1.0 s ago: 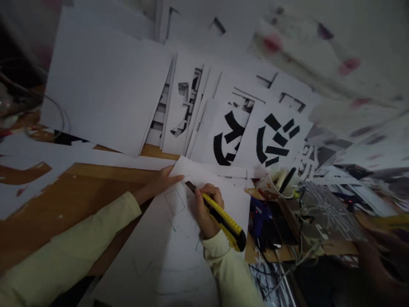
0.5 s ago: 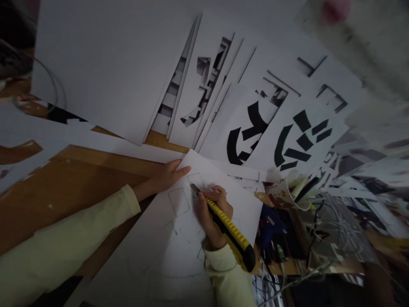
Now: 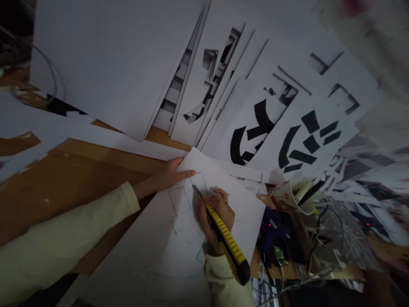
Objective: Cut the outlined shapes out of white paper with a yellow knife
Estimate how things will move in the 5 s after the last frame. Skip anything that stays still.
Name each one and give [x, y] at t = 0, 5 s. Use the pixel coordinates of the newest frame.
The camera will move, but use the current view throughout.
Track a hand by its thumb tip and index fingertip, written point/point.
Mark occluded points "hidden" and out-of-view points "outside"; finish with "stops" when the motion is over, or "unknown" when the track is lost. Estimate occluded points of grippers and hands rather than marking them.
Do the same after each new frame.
yellow and black utility knife: [224, 233] [228, 225]
right hand: [200, 200]/[204, 203] [219, 202]/[215, 205]

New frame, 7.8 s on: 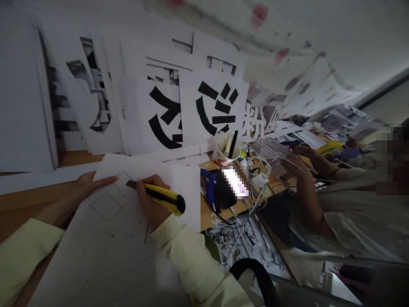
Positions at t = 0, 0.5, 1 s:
white paper sheet with outlined shapes: [127, 236] [129, 242] [136, 243]
left hand: [123, 176]/[117, 178] [110, 186]/[110, 181] [100, 187]/[102, 193]

